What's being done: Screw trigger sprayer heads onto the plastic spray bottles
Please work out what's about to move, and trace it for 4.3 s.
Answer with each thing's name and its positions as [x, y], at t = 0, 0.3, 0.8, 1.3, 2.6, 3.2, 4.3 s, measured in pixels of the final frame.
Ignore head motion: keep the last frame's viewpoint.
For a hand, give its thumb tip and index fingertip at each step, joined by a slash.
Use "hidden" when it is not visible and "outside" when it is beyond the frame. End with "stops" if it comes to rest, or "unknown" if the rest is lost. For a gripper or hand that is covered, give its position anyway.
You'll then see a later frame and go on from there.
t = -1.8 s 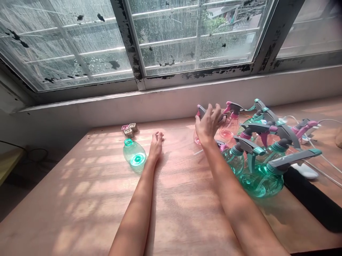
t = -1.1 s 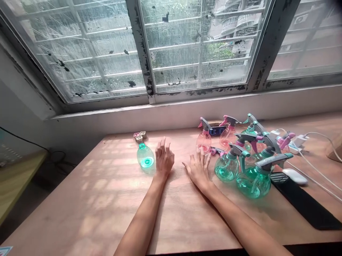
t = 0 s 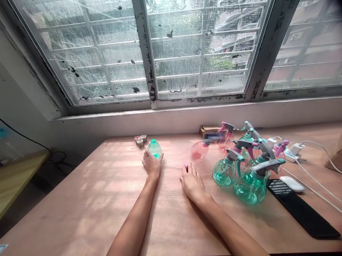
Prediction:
green plastic bottle body: [155, 149] [161, 148] [155, 149] [155, 149] [165, 145] stops
pink and grey trigger sprayer head: [187, 168] [179, 163] [181, 157] [182, 156] [183, 144] [184, 144] [182, 144]
left hand: [160, 152]/[153, 147] [162, 153]/[160, 143] [156, 150]/[153, 142] [157, 150]/[154, 142] [164, 146]/[162, 143] stops
right hand: [182, 178]/[182, 167] [176, 167]/[176, 162] [178, 160]/[179, 158] [178, 157]/[180, 154] [175, 145]/[174, 147] [176, 145]/[176, 147] [174, 147]/[174, 149]

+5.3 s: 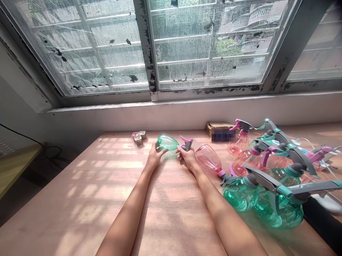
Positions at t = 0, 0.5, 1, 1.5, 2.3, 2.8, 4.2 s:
green plastic bottle body: [167, 143] [164, 145] [166, 141] [162, 141] [166, 154] [166, 162] [166, 161]
pink and grey trigger sprayer head: [186, 144] [182, 146] [185, 143] [180, 143] [179, 182] [183, 195] [184, 196]
black smartphone: [323, 220] [323, 220] [323, 220] [323, 220] [323, 220] [323, 216] [321, 212]
left hand: [165, 145]/[163, 141] [161, 143]/[156, 138] [165, 145]/[162, 138] [163, 142]/[158, 139] [163, 151]/[161, 147] [164, 159]/[161, 154] [164, 159]/[161, 154]
right hand: [177, 146]/[176, 147] [174, 147]/[174, 148] [175, 144]/[175, 146] [172, 145]/[173, 146] [171, 190]/[178, 164] [303, 224]/[321, 216] [306, 213]/[328, 205]

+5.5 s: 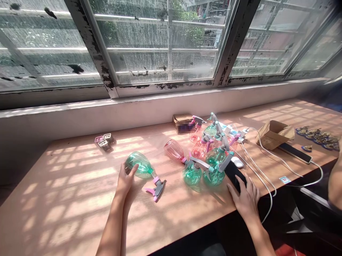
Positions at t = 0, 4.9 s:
green plastic bottle body: [139, 164] [131, 155]
pink and grey trigger sprayer head: [158, 189] [153, 152]
black smartphone: [236, 176] [227, 171]
left hand: [136, 163]/[132, 158] [125, 153]/[125, 150]
right hand: [230, 185]/[235, 176] [144, 152]/[144, 152]

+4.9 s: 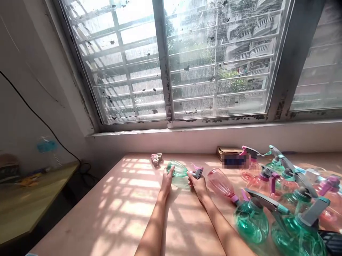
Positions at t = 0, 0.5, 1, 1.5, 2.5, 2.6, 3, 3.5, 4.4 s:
pink and grey trigger sprayer head: [197, 173] [195, 167] stops

